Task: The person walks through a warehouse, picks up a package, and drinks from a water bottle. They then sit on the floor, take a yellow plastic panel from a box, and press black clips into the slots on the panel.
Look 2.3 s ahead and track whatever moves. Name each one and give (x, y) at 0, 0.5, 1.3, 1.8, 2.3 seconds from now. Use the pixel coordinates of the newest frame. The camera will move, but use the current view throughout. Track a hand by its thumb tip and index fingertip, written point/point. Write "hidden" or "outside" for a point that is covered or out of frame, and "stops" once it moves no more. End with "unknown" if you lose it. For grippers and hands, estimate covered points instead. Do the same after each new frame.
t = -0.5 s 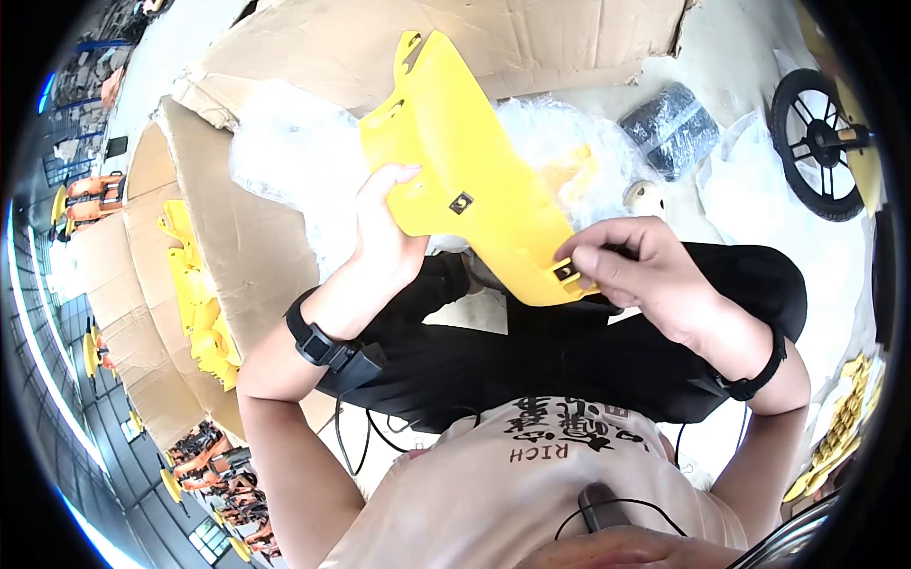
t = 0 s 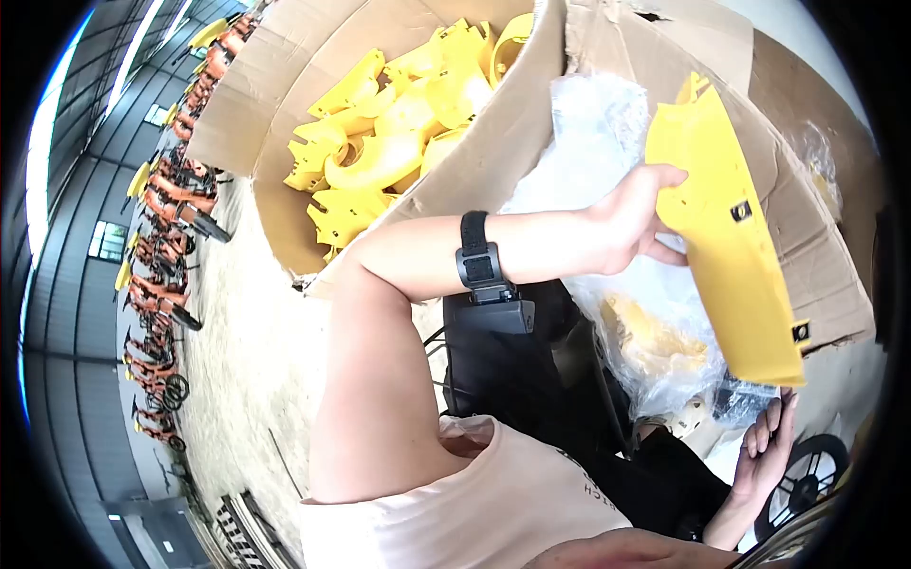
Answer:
yellow plastic panel: (719, 228) (324, 84) hidden hidden hidden
handful of black clips: hidden hidden (756, 409) (771, 415) (781, 442)
left hand: (678, 169)/(701, 178) (258, 75)/(264, 65) (270, 159)/(258, 161) (740, 445)/(759, 446) (733, 400)/(740, 398)
right hand: (795, 398)/(785, 379) (779, 383)/(769, 370) (768, 370)/(757, 356) (790, 385)/(780, 372) (802, 423)/(794, 408)

